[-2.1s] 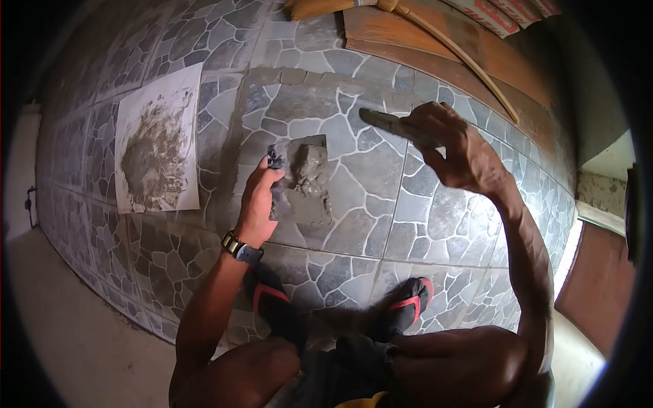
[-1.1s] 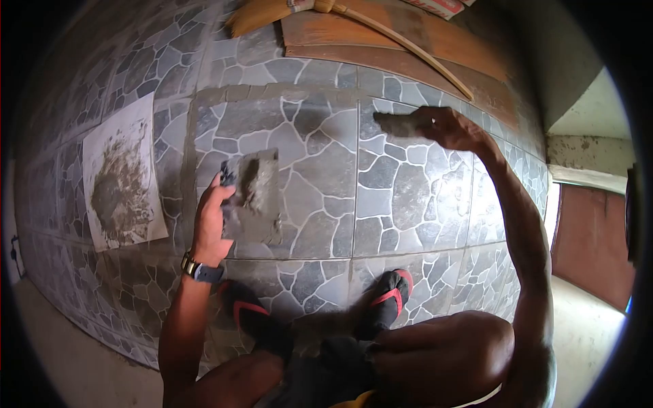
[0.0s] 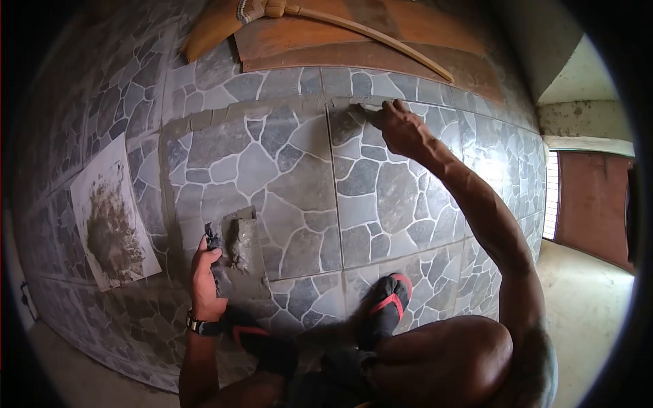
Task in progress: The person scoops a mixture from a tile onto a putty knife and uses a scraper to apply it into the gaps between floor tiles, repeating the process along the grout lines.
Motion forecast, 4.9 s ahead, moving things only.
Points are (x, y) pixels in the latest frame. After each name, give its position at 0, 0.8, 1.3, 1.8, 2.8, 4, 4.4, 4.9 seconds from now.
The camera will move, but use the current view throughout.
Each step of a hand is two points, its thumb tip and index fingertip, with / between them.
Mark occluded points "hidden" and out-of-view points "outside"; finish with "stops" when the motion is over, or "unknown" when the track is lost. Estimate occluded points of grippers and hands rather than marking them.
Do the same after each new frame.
square metal mortar plate: (239, 253) (247, 261) (243, 260) (230, 267) (374, 182) (389, 175) (388, 183) (373, 179)
small rectangular grout scraper: (377, 115) (339, 107) (383, 93) (413, 116) (435, 103) (466, 177) (451, 179) (467, 146)
left hand: (212, 251)/(214, 230) (222, 254)/(225, 232) (218, 258)/(221, 235) (203, 261)/(205, 235) (354, 170)/(350, 154) (367, 162)/(370, 155) (371, 167)/(374, 158) (356, 164)/(350, 153)
right hand: (387, 124)/(375, 108) (349, 120)/(344, 108) (389, 116)/(375, 100) (425, 124)/(407, 109) (440, 119)/(422, 104) (500, 180)/(471, 177) (458, 203)/(457, 172) (481, 157)/(476, 150)

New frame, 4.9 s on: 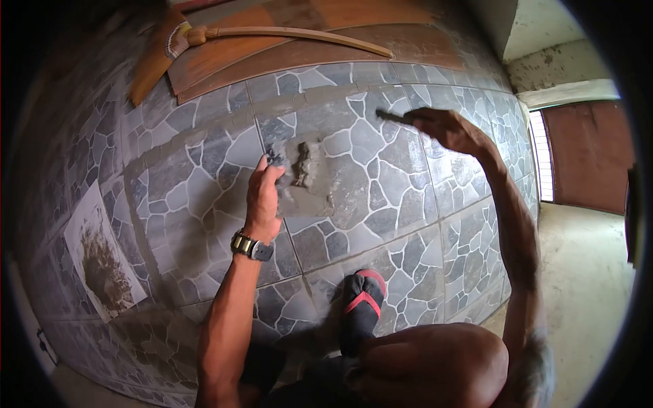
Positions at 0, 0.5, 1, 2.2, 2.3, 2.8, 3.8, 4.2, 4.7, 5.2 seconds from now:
square metal mortar plate: (302, 178) (302, 186) (304, 183) (317, 168) (314, 168) (286, 158) (385, 177) (405, 180) (395, 171) (377, 180)
small rectangular grout scraper: (398, 118) (406, 92) (408, 82) (434, 85) (433, 79) (417, 104) (455, 174) (464, 182) (473, 165) (455, 86)
left hand: (275, 168)/(277, 158) (280, 177)/(277, 164) (280, 177)/(278, 164) (296, 160)/(292, 148) (293, 160)/(291, 148) (260, 150)/(261, 140) (372, 153)/(376, 144) (396, 158)/(399, 150) (382, 155)/(386, 151) (363, 163)/(365, 155)
right hand: (416, 126)/(411, 120) (415, 100)/(408, 96) (409, 95)/(405, 86) (442, 94)/(437, 90) (438, 92)/(433, 87) (424, 105)/(419, 100) (476, 192)/(474, 173) (481, 195)/(473, 181) (491, 167)/(477, 162) (466, 98)/(464, 92)

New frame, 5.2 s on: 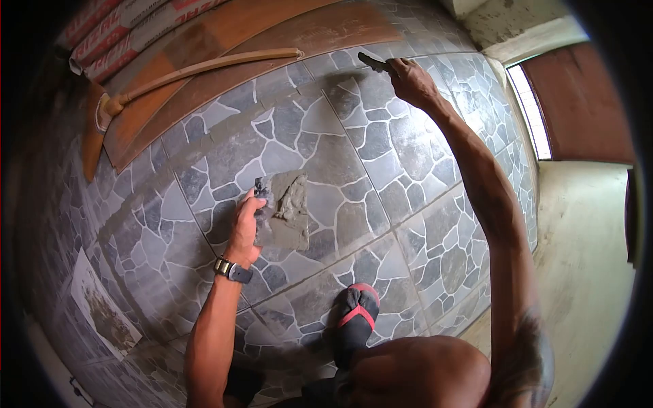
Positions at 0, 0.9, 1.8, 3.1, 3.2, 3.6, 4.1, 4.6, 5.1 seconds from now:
square metal mortar plate: (283, 211) (273, 219) (283, 226) (299, 226) (302, 223) (301, 227) (274, 243) (276, 245) (291, 242)
small rectangular grout scraper: (375, 64) (381, 65) (408, 63) (424, 56) (426, 57) (435, 49) (432, 47) (432, 59) (427, 53)
left hand: (259, 200)/(266, 186) (245, 210)/(249, 197) (258, 216)/(258, 201) (275, 215)/(274, 204) (277, 212)/(276, 202) (277, 217)/(279, 203) (249, 234)/(251, 218) (252, 236)/(255, 221) (268, 231)/(270, 218)
right hand: (394, 74)/(390, 67) (398, 71)/(380, 64) (426, 70)/(412, 62) (440, 65)/(429, 56) (440, 70)/(430, 61) (444, 58)/(442, 55) (440, 50)/(433, 44) (445, 70)/(435, 62) (432, 51)/(432, 49)

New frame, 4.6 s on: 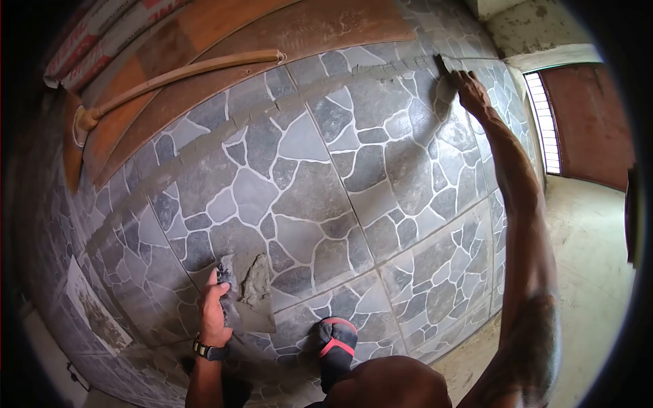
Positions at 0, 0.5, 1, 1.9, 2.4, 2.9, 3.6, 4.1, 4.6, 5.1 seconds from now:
square metal mortar plate: (247, 292) (262, 290) (269, 260) (191, 255) (156, 268) (145, 280) (125, 296) (137, 305) (156, 310) (157, 318)
small rectangular grout scraper: (449, 67) (444, 58) (430, 62) (315, 91) (237, 126) (166, 168) (125, 213) (116, 221) (155, 283) (138, 242)
left hand: (220, 285)/(227, 262) (236, 282)/(242, 260) (241, 250)/(250, 228) (166, 255)/(170, 235) (136, 271)/(140, 254) (139, 287)/(136, 277) (115, 299)/(114, 292) (125, 310)/(126, 302) (145, 320)/(146, 311) (147, 325)/(146, 316)
right hand: (464, 82)/(453, 71) (450, 57)/(451, 54) (430, 56)/(428, 57) (314, 79)/(323, 80) (227, 115)/(244, 114) (154, 169)/(173, 162) (123, 219)/(129, 208) (110, 221)/(117, 205) (154, 277)/(155, 283) (148, 244)/(133, 234)

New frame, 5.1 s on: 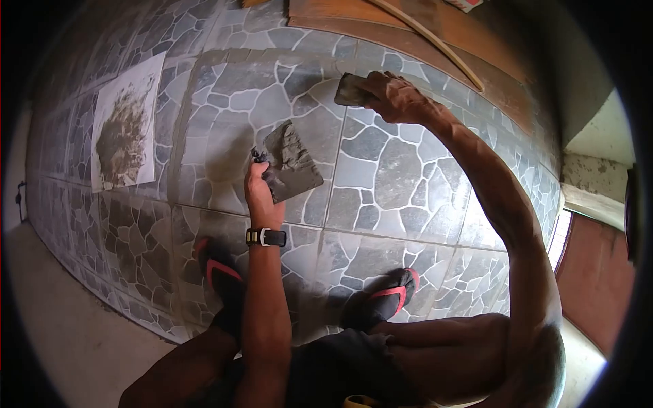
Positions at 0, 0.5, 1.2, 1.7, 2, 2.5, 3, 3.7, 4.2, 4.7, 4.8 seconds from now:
square metal mortar plate: (289, 163) (286, 161) (289, 156) (291, 150) (298, 149) (293, 150) (291, 148) (279, 144) (272, 132) (265, 144) (267, 147)
small rectangular grout scraper: (355, 91) (357, 111) (346, 156) (335, 188) (329, 210) (325, 225) (336, 223) (339, 69) (316, 183) (312, 237) (331, 232)
left hand: (263, 162)/(268, 154) (260, 161)/(265, 152) (261, 154)/(268, 150) (265, 150)/(272, 144) (269, 146)/(277, 140) (265, 148)/(273, 139) (262, 148)/(270, 141) (249, 144)/(258, 135) (243, 130)/(252, 121) (236, 144)/(243, 135) (238, 148)/(245, 140)
right hand: (368, 101)/(359, 83) (375, 122)/(364, 109) (365, 169)/(352, 157) (359, 205)/(348, 188) (356, 225)/(339, 207) (348, 242)/(341, 227) (359, 234)/(351, 220) (363, 77)/(362, 74) (339, 201)/(337, 192) (336, 246)/(335, 237) (342, 229)/(338, 222)

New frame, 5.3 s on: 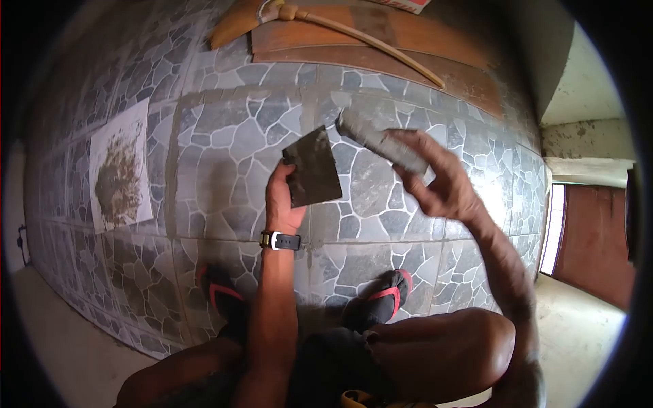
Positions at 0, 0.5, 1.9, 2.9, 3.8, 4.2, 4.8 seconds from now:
square metal mortar plate: (313, 168) (385, 166) (436, 182) (404, 168) (396, 180) (393, 156) (309, 142)
small rectangular grout scraper: (380, 143) (441, 197) (489, 215) (522, 166) (509, 131) (483, 121) (432, 103)
left hand: (290, 163)/(299, 151) (371, 151)/(382, 138) (428, 166)/(433, 162) (400, 155)/(402, 149) (388, 161)/(383, 155) (380, 140)/(388, 132) (286, 133)/(298, 120)
right hand: (403, 174)/(387, 139) (451, 218)/(449, 197) (504, 225)/(494, 211) (527, 167)/(525, 169) (510, 128)/(508, 127) (486, 116)/(487, 118) (429, 94)/(436, 98)

